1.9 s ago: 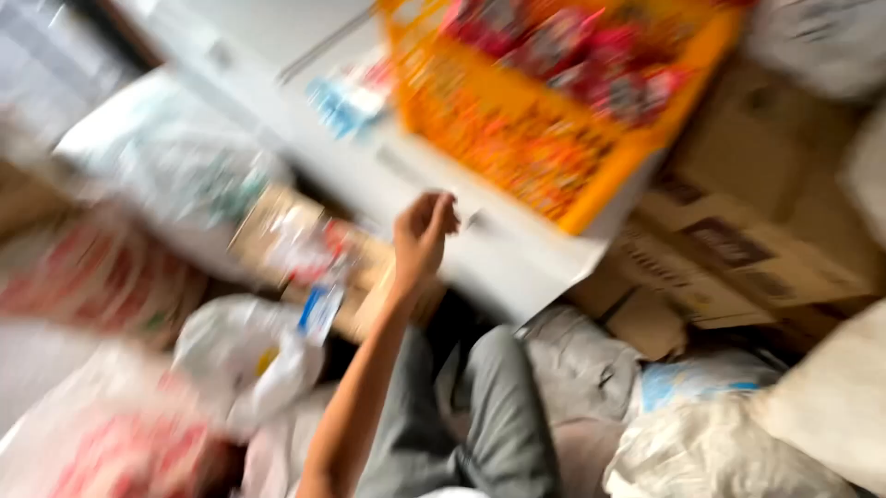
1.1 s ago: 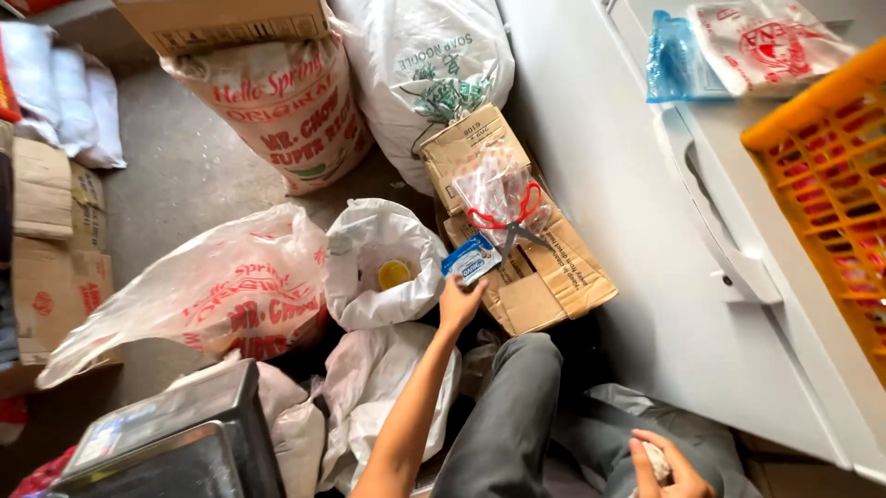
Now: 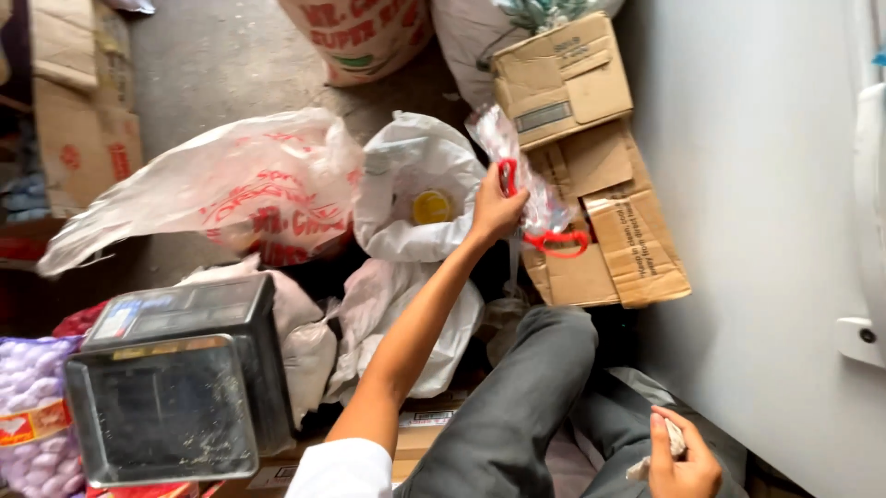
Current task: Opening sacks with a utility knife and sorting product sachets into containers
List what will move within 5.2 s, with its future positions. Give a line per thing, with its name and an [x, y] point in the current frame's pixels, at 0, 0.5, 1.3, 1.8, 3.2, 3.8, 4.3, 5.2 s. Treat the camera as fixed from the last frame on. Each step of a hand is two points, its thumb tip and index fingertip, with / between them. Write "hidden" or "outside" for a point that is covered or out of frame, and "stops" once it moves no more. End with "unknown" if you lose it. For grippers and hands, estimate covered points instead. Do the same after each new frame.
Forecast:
red-handled scissors: [529, 221] [538, 231] [538, 238] [469, 283] [359, 342] stops
blue and white packet: [551, 221] [533, 204] [521, 185] [478, 232] [411, 266] stops
crinkled clear plastic bag: [509, 155] [507, 170] [512, 183] [462, 253] [424, 322] [424, 322] [424, 322] [417, 307]
flat stack of clear plastic bags: hidden hidden hidden hidden [510, 195] [502, 222] [493, 254] [588, 386]
small white rag: [670, 440] [670, 440] [683, 444] [696, 436] hidden hidden [693, 393] [586, 466]
left hand: [522, 193]/[516, 174] [539, 193]/[514, 212] [519, 209]/[510, 207] [460, 252]/[456, 247] [517, 218]/[499, 223] [510, 225]/[505, 226] [483, 274]/[481, 286] [384, 286]/[374, 285]
right hand: [655, 422]/[655, 416] [655, 421]/[654, 415] [668, 426]/[666, 420] [683, 419]/[678, 413] unknown

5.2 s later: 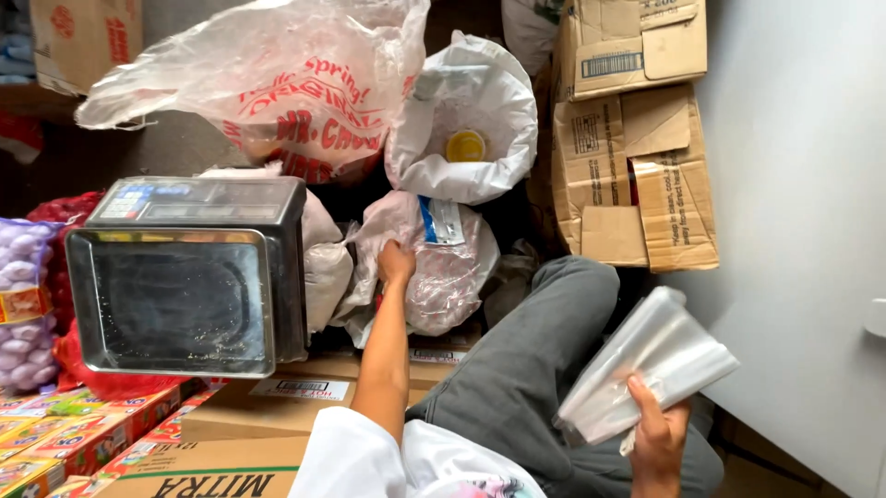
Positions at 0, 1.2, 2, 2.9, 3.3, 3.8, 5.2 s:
crinkled clear plastic bag: [440, 277] [537, 323] [562, 340] [211, 340] [173, 313] [151, 284] [151, 284]
flat stack of clear plastic bags: [648, 367] [641, 464] [577, 346] [251, 318] [194, 308] [145, 291] [145, 291]
cardboard box of red sachets: [633, 180] [633, 180] [633, 180] [633, 180] [633, 180] [633, 180] [609, 205]
small white rag: [631, 440] outside [558, 435] [606, 315] [602, 352] [596, 407] [617, 279]
left hand: [411, 251]/[400, 248] [551, 369]/[538, 344] [587, 447]/[580, 447] [118, 275]/[136, 286] [142, 285]/[143, 292] [326, 306]/[312, 282] [559, 261]/[564, 234]
right hand: [637, 385]/[644, 362] [636, 467]/[625, 441] [576, 372]/[556, 352] [586, 306]/[570, 294] [571, 280]/[555, 273] [579, 384]/[566, 370] [610, 284]/[633, 272]

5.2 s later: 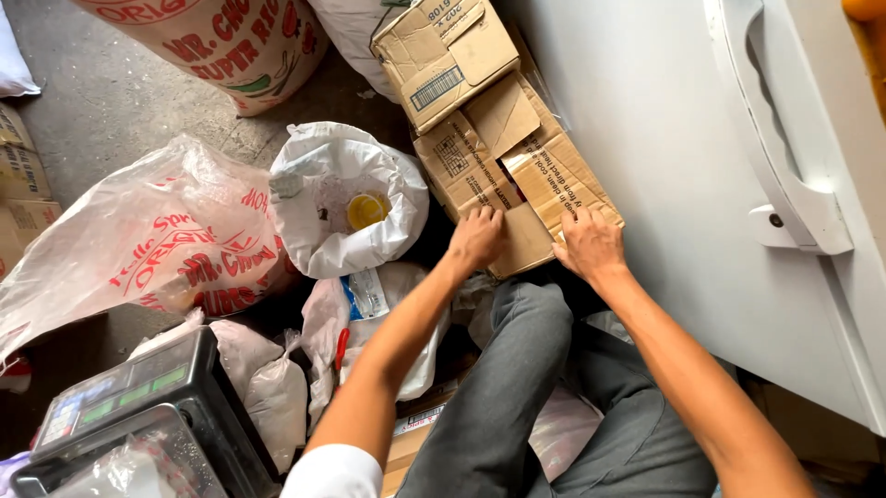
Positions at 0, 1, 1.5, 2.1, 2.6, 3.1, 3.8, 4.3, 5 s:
cardboard box of red sachets: [515, 173] [516, 178] [518, 179] [510, 192] [504, 189] [523, 212] [511, 225] [533, 218] [533, 218]
small white rag: [561, 238] [565, 241] [566, 242] hidden hidden hidden [558, 295] [656, 438] outside
red Surf sachet: hidden hidden hidden [483, 202] [483, 202] [489, 206] [489, 211] [558, 343] outside
left hand: [504, 243]/[497, 215] [481, 178]/[497, 165] [484, 180]/[494, 172] [385, 253]/[397, 252] [481, 231]/[479, 226] [482, 241]/[469, 204] [479, 230]/[479, 221] [504, 315]/[609, 318] [640, 467]/outside
right hand: [557, 246]/[572, 224] [553, 251]/[572, 213] [559, 247]/[575, 216] [662, 189]/[664, 180] [544, 211]/[532, 199] [546, 296]/[560, 298] [543, 289]/[545, 275] [686, 441]/[694, 391] outside

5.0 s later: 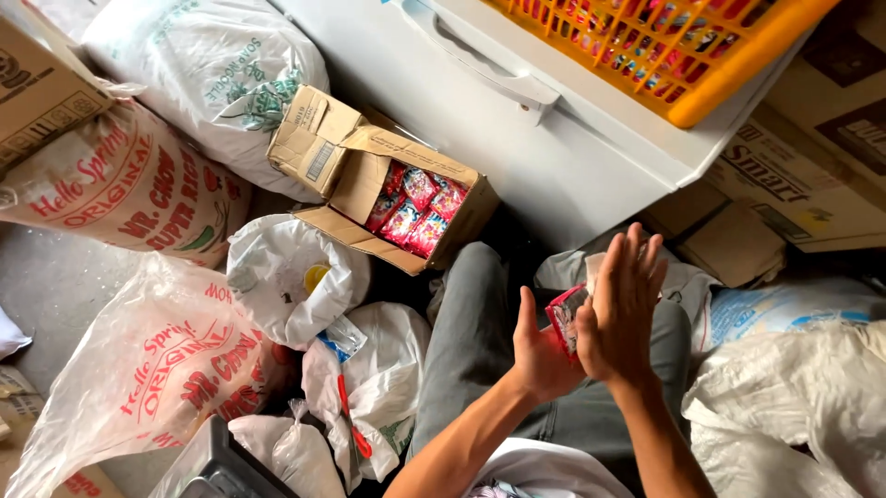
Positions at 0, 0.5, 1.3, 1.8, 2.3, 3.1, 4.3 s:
small white rag: [595, 270] [649, 277] [631, 333] [622, 361] [593, 372] [647, 229] [544, 274]
red Surf sachet: [568, 321] [590, 325] [616, 298] [615, 271] [575, 283] [583, 301] [562, 273]
left hand: [524, 289]/[584, 308] [530, 291]/[623, 290] [537, 287]/[609, 269] [626, 345]/[625, 270] [558, 250]/[505, 195] [533, 246]/[607, 236] [508, 235]/[579, 219]
right hand: [579, 302]/[619, 237] [642, 296]/[684, 241] [555, 337]/[584, 266] [649, 297]/[628, 282] [598, 319]/[582, 325] [641, 242]/[634, 252] [532, 354]/[539, 273]

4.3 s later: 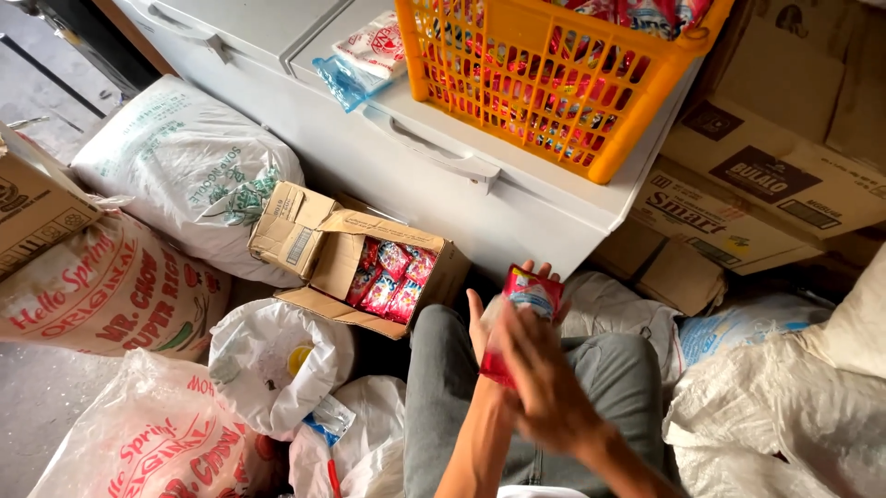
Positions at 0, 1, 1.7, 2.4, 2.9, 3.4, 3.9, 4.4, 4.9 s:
small white rag: [496, 315] [536, 271] [537, 381] [595, 304] outside [521, 132] [538, 390] [538, 400] [528, 410]
red Surf sachet: [523, 315] [519, 331] [533, 327] [560, 298] outside hidden hidden hidden hidden
red Surf sachet: hidden hidden hidden hidden hidden hidden [374, 314] [376, 312] [325, 352]
left hand: [470, 286]/[528, 264] [484, 284]/[548, 262] [499, 288]/[535, 267] [525, 298]/[552, 294] unknown
right hand: [492, 390]/[494, 315] [508, 336]/[531, 273] [517, 388]/[515, 371] [569, 306]/[565, 285] outside [495, 130]/[491, 142] [518, 388]/[515, 393] [521, 386]/[520, 393] [514, 365]/[507, 375]

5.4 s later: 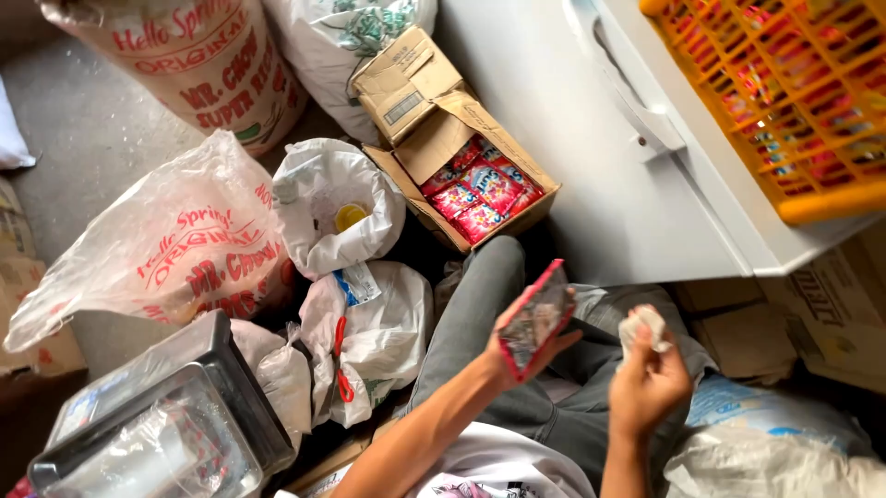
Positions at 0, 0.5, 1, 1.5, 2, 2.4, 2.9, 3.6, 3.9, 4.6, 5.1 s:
small white rag: [642, 329] [664, 353] [587, 367] [643, 333] [689, 324] [681, 346] [651, 337] [637, 369] [616, 371] [603, 343] [603, 366]
red Surf sachet: [536, 320] [622, 374] [626, 354] [610, 350] [603, 360] [592, 372] [595, 377] [629, 359] [589, 337] [602, 333] [599, 338]
left hand: [540, 311]/[568, 296] [630, 326]/[686, 333] [591, 319]/[580, 352] [596, 308]/[640, 330] [606, 320]/[653, 338] [603, 315]/[643, 340] [626, 312]/[657, 331] [652, 345]/[647, 289] [588, 318]/[620, 312] [571, 287]/[650, 307] [576, 295]/[646, 314]
right hand: [639, 329]/[641, 314] [641, 393]/[677, 336] [561, 437]/[599, 357] [612, 370]/[651, 324] [646, 362]/[686, 311] [649, 355]/[659, 337] [638, 343]/[648, 339] [635, 378]/[644, 366] [622, 365]/[626, 349] [570, 385]/[617, 331] [549, 434]/[558, 353]

